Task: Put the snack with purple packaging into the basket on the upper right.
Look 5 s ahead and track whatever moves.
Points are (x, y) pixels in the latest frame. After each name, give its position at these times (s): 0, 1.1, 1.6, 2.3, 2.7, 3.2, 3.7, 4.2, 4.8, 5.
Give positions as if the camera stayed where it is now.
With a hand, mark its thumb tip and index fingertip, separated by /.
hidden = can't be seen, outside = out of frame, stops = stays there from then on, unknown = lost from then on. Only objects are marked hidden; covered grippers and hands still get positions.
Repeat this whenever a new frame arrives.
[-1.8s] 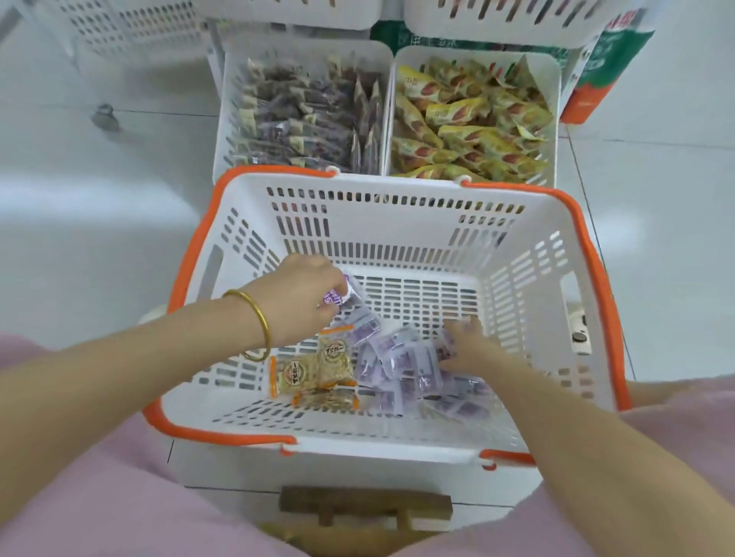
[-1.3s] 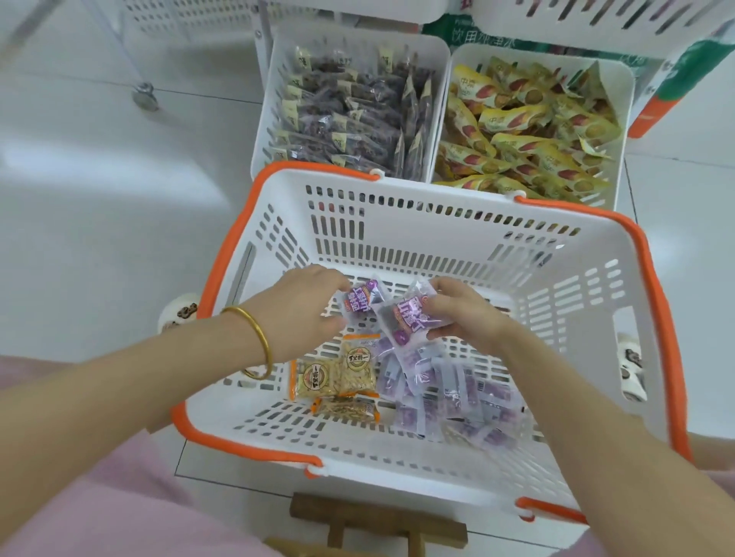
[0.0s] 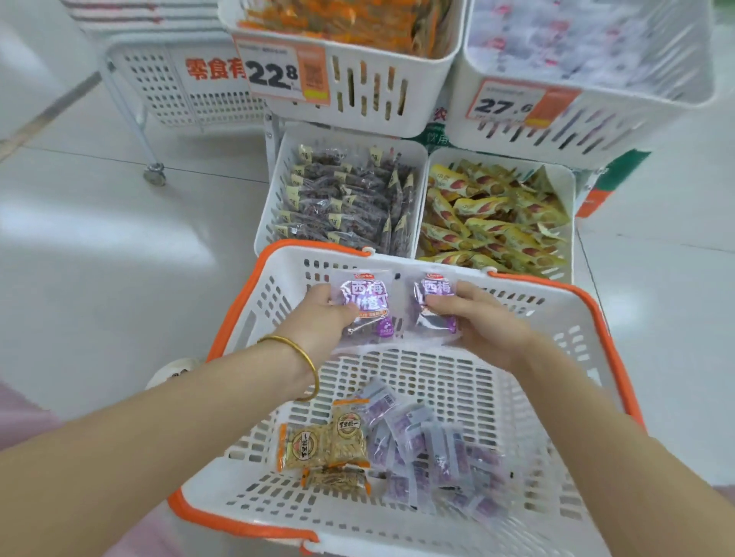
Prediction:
purple snack packet: (365, 304) (509, 172) outside outside outside hidden hidden hidden hidden hidden
purple snack packet: (434, 304) (548, 181) outside outside outside outside stops
bunch of purple snack packets: (427, 442) (427, 442) (427, 442) (427, 442) (427, 442) (427, 442) (427, 442) (427, 442) (401, 428) (398, 428)
left hand: (357, 308)/(352, 299) (539, 235)/(505, 149) (541, 2)/outside outside outside (610, 1)/outside (390, 399)/(399, 379) (384, 417)/(392, 400) (390, 418)/(398, 397) (391, 415)/(396, 394)
right hand: (421, 305)/(413, 296) (528, 223)/(502, 144) outside outside outside (712, 25)/outside (469, 409)/(443, 404) (452, 475)/(440, 430) (387, 431)/(429, 396) (393, 441)/(427, 388)

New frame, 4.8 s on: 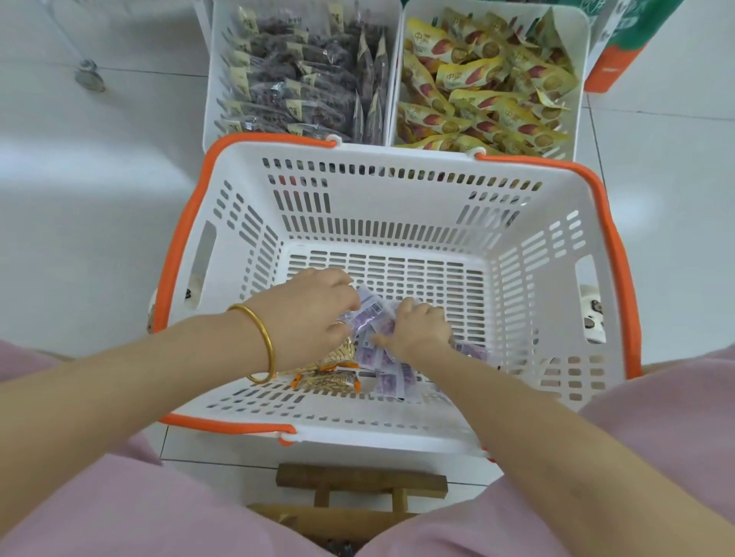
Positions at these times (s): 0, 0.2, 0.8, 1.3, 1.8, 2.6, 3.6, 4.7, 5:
bunch of purple snack packets: (385, 331) (383, 331) (428, 270) (431, 223) (500, 85) outside outside hidden hidden
left hand: (356, 317)/(368, 297) (358, 314)/(366, 294) (378, 284)/(382, 241) (422, 260)/(397, 196) (491, 125)/(482, 56) outside outside (306, 244)/(333, 244) (298, 287)/(322, 282)
right hand: (371, 334)/(415, 300) (378, 344)/(412, 292) (427, 279)/(413, 260) (434, 242)/(419, 201) (507, 94)/(511, 53) outside outside (393, 290)/(382, 275) (376, 323)/(347, 288)

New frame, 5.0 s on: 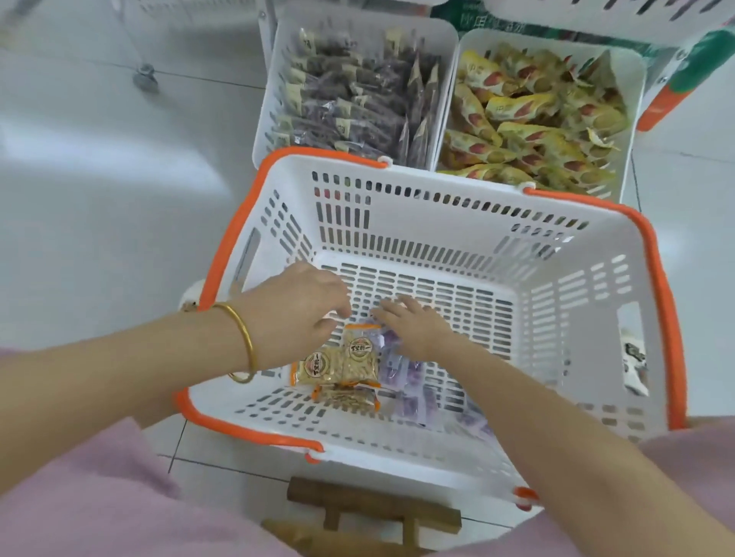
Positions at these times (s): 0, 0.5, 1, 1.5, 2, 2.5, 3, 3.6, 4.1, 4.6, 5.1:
purple snack packet: (388, 338) (409, 305) (386, 244) (356, 253) (365, 247) (372, 225) (398, 173) outside outside outside outside
purple snack packet: (400, 369) (400, 369) (400, 369) (398, 371) (409, 335) (431, 254) (442, 192) outside outside outside outside
left hand: (341, 305)/(362, 301) (359, 298)/(373, 279) (387, 246)/(389, 243) (358, 252)/(374, 231) (363, 244)/(371, 231) (374, 202)/(372, 205) (453, 206)/(429, 174) outside outside outside outside
right hand: (401, 343)/(375, 305) (419, 306)/(419, 304) (385, 247)/(353, 269) (430, 364)/(384, 340) (427, 327)/(420, 333) (446, 253)/(438, 252) (460, 192)/(472, 200) outside outside outside outside

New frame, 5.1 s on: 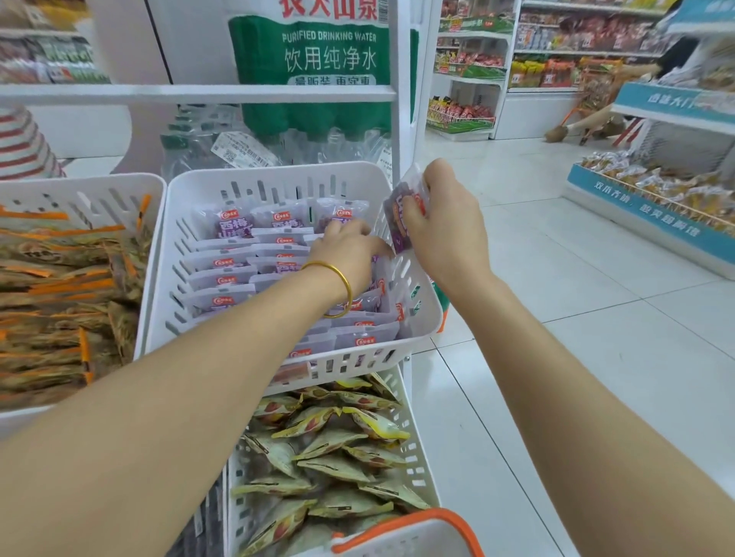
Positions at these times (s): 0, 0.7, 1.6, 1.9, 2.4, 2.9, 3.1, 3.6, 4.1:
purple snack packet: (399, 216) (406, 238) (388, 254) (385, 255) hidden hidden hidden hidden hidden
purple snack packet: (408, 211) (417, 234) (393, 252) (390, 253) (382, 272) hidden hidden hidden hidden
left hand: (346, 259)/(395, 242) (350, 227)/(369, 217) (362, 250)/(376, 224) (362, 249)/(369, 219) (309, 314)/(336, 276) outside outside outside outside
right hand: (414, 188)/(430, 194) (423, 216)/(439, 222) (398, 231)/(410, 222) (393, 242)/(402, 240) (418, 284)/(397, 273) outside outside outside outside

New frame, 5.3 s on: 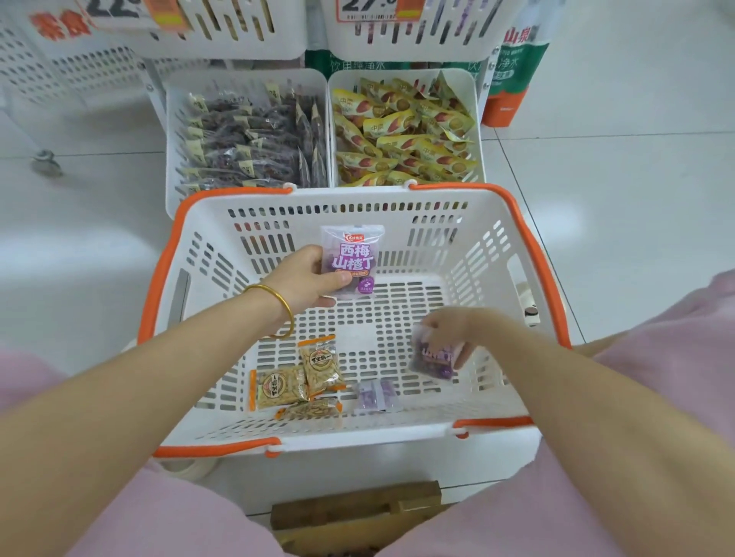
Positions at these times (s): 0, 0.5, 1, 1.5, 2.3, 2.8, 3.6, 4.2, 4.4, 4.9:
purple snack packet: (351, 260) (358, 244) (383, 83) outside outside hidden hidden hidden hidden hidden
purple snack packet: (435, 353) (413, 254) (417, 117) outside outside outside stops
purple snack packet: (376, 395) (376, 395) (376, 395) hidden hidden hidden (373, 401) (348, 296) (346, 267) outside
left hand: (350, 274)/(354, 265) (352, 254)/(358, 240) (405, 151)/(406, 119) outside outside outside (295, 309)/(303, 305) (330, 292)/(316, 269) (338, 261)/(337, 256) outside
right hand: (432, 345)/(424, 355) (411, 239)/(410, 236) (413, 112)/(412, 98) outside outside outside (352, 397)/(353, 398) (326, 245)/(338, 310) (327, 217)/(332, 268) outside

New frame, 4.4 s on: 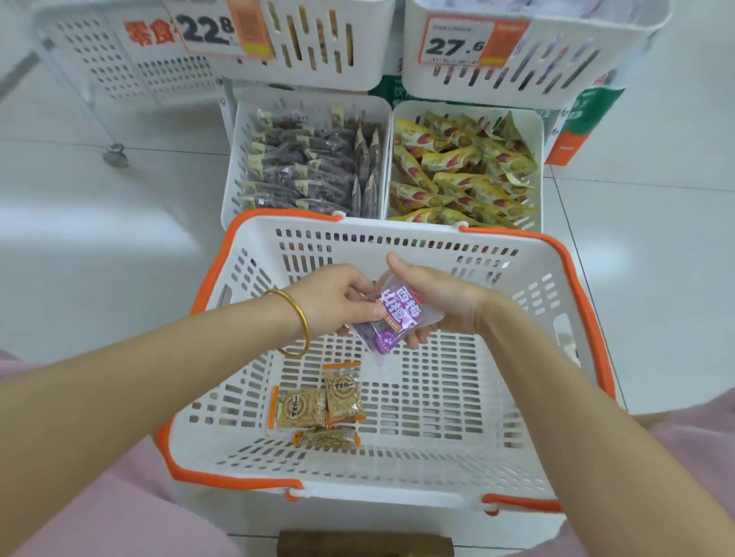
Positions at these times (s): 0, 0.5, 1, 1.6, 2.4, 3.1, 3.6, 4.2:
purple snack packet: (394, 314) outside outside outside outside outside hidden hidden
orange-edged cracker packet: (342, 393) (342, 393) (342, 393) (342, 393) (342, 393) (342, 393) (342, 393) (318, 390)
left hand: (387, 307)/(386, 302) outside outside outside outside outside (264, 328)/(285, 317) (248, 350)/(267, 342)
right hand: (383, 261)/(379, 311) outside outside outside outside outside (350, 344)/(339, 341) (316, 381)/(330, 381)

